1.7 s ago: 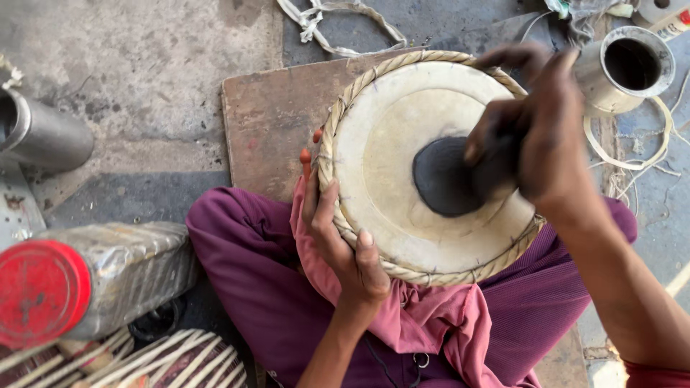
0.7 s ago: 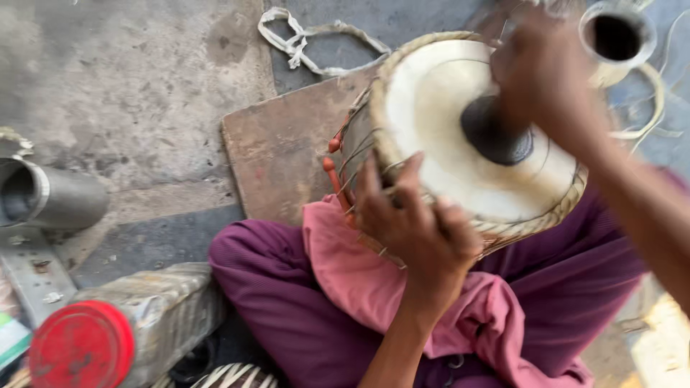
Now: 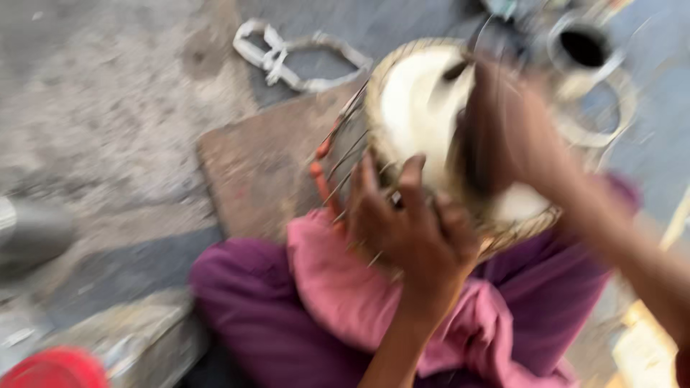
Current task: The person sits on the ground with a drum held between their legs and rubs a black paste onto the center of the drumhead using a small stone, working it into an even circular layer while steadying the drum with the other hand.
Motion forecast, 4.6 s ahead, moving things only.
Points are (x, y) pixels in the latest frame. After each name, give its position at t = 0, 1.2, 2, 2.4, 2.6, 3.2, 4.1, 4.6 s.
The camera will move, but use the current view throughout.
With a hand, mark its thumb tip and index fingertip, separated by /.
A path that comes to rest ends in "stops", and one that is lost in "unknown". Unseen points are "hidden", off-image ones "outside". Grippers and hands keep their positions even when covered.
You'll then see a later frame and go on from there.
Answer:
tabla drum with cream head and black center: (458, 151) (450, 159) (455, 163) (467, 140) (475, 150) (436, 193) (425, 196) (427, 195)
oblong black polishing stone: (472, 156) (469, 140) hidden hidden hidden (517, 141) (513, 136) (559, 175)
left hand: (430, 204)/(406, 166) (395, 213)/(388, 173) (416, 206)/(408, 165) (439, 192)/(420, 159) (435, 197)/(422, 161) (381, 277)/(365, 241) (368, 287)/(350, 249) (442, 280)/(409, 252)
right hand: (468, 104)/(477, 66) (469, 105)/(467, 87) (476, 115)/(477, 105) (487, 117)/(496, 111) (503, 78)/(517, 77) (554, 100)/(538, 115) (557, 103)/(526, 116) (549, 121)/(529, 109)

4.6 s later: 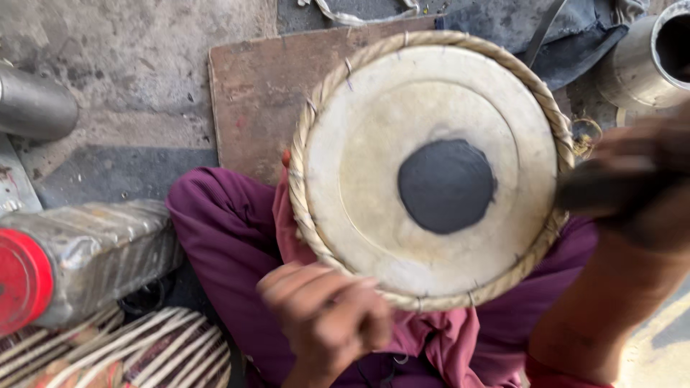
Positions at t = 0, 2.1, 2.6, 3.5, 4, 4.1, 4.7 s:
tabla drum with cream head and black center: (431, 172) (413, 149) (409, 153) (449, 203) (440, 205) (440, 202) (434, 197)
left hand: (418, 272)/(389, 233) (421, 9)/outside unknown
right hand: (619, 120)/(600, 99) (529, 63)/(510, 49) (521, 103)/(500, 100) (488, 334)/(492, 297) (474, 324)/(466, 291) (492, 321)/(479, 288) (484, 334)/(499, 269)

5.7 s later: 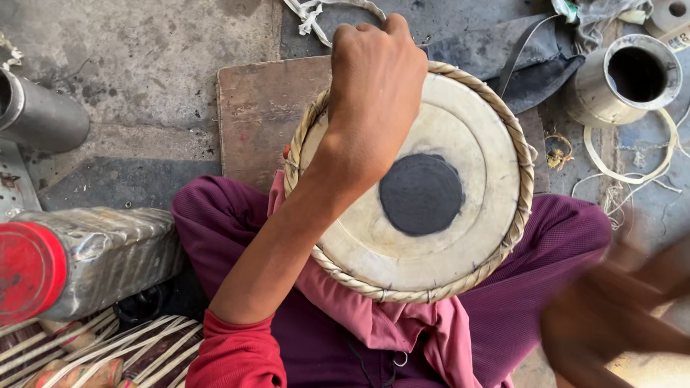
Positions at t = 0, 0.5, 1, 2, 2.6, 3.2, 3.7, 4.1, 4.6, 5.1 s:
tabla drum with cream head and black center: (410, 181) (408, 168) (332, 146) (350, 148) (344, 146) (340, 138) (330, 127) (335, 141) (330, 138) (324, 139)
left hand: (387, 71)/(381, 70) (477, 132)/(511, 100) (337, 71)/(330, 63) (322, 21)/(317, 22) (318, 10)/(311, 15) (327, 5)/(321, 13) (319, 12)/(318, 19) (310, 23)/(306, 33) (361, 76)/(351, 87) (359, 66)/(343, 78)
right hand: (488, 316)/(507, 230) (566, 181)/(534, 115) (463, 127)/(448, 78) (458, 132)/(453, 79) (455, 139)/(468, 98) (449, 151)/(469, 110) (450, 150)/(469, 108) (449, 163)/(474, 120) (446, 186)/(472, 142) (452, 178)/(476, 140)

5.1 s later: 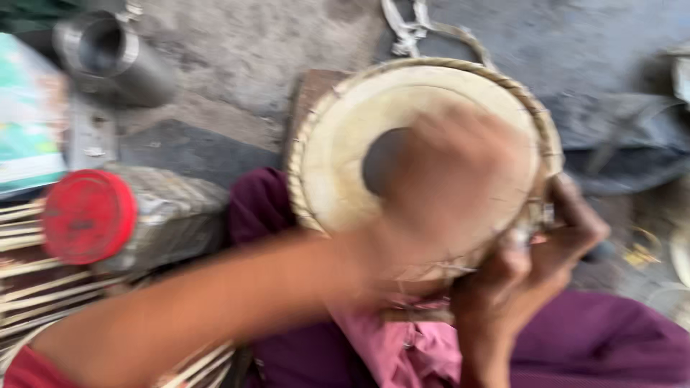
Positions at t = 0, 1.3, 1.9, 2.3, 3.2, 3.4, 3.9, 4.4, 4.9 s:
tabla drum with cream head and black center: (425, 178) (454, 226) (502, 229) (492, 236) (533, 216) (534, 212) (540, 225) (552, 216) (555, 209)
oblong black polishing stone: hidden hidden (517, 322) (595, 324) (508, 280) (549, 228) (683, 167) (592, 206) (523, 246)
left hand: (456, 101)/(436, 109) (475, 96)/(434, 107) (506, 379)/(473, 285) (428, 301)/(376, 237) (464, 293)/(465, 238) (473, 285)/(475, 232) (495, 280)/(504, 226) (508, 267)/(516, 213) (506, 258)/(516, 205)
right hand: (539, 250)/(567, 212) (571, 279)/(591, 246) (539, 297)/(570, 261) outside/(652, 225) (621, 193)/(635, 174) (640, 179)/(665, 155) (665, 169)/(681, 172) (667, 144)/(652, 165) (620, 158)/(620, 177)

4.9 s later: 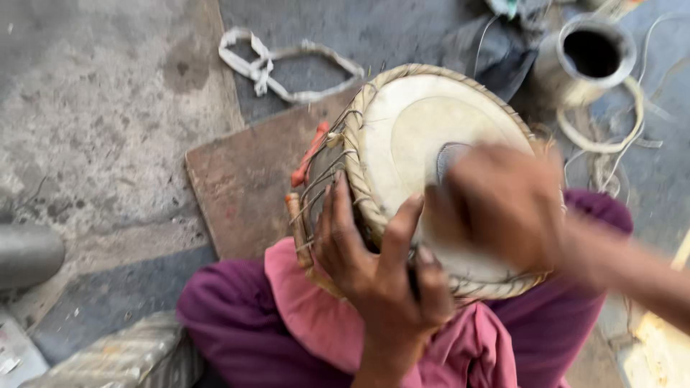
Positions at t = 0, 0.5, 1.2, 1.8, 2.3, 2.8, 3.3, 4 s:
tabla drum with cream head and black center: (440, 189) (426, 176) (443, 187) (389, 237) stops
oblong black polishing stone: (444, 213) (449, 221) (464, 161) (529, 60) hidden hidden hidden hidden
left hand: (425, 256)/(411, 201) (417, 245)/(408, 193) (396, 249)/(391, 198) (315, 318)/(322, 259) (314, 334)/(319, 280) (387, 347)/(379, 293) (471, 318)/(427, 242) (462, 352)/(399, 281)
right hand: (467, 108)/(478, 119) (473, 138)/(476, 147) (458, 118)/(470, 116) (530, 42)/(528, 62) (511, 116)/(488, 131) (500, 122)/(478, 138) (477, 122)/(469, 152) (470, 123)/(459, 149)

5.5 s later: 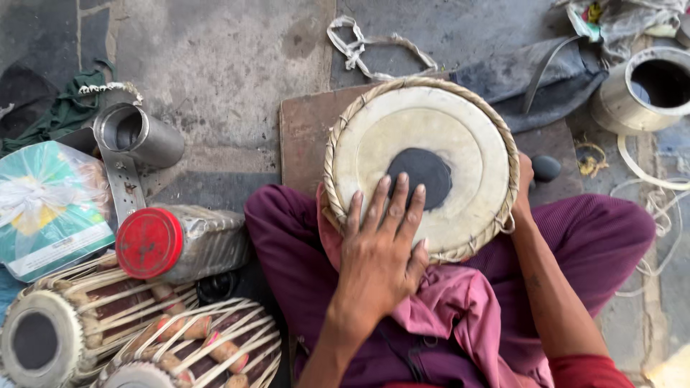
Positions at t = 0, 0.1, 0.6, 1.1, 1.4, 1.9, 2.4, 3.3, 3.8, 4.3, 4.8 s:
tabla drum with cream head and black center: (422, 169) (421, 171) (419, 169) (419, 168) (419, 167) (432, 159) (454, 138) (452, 142) (459, 132) (455, 142) (457, 131)
oblong black polishing stone: hidden hidden hidden (534, 197) (527, 203) (460, 164) (426, 127) (416, 141) (410, 148) (403, 155) (395, 162)
left hand: (423, 234)/(419, 181) (428, 232)/(427, 177) (437, 224)/(414, 160) (404, 273)/(392, 213) (404, 276)/(336, 184) (429, 261)/(369, 162) (470, 235)/(383, 148) (474, 226)/(388, 142) (475, 227)/(390, 144) (479, 229)/(390, 146) (473, 231)/(386, 154)
right hand: (499, 146)/(495, 154) (498, 148)/(496, 158) (497, 153)/(499, 155) (596, 165)/(562, 175) (596, 154)/(561, 166) (517, 93)/(466, 105) (447, 79)/(450, 65) (454, 61)/(461, 56) (432, 108)/(434, 91) (456, 73)/(467, 62) (424, 89)/(431, 80)

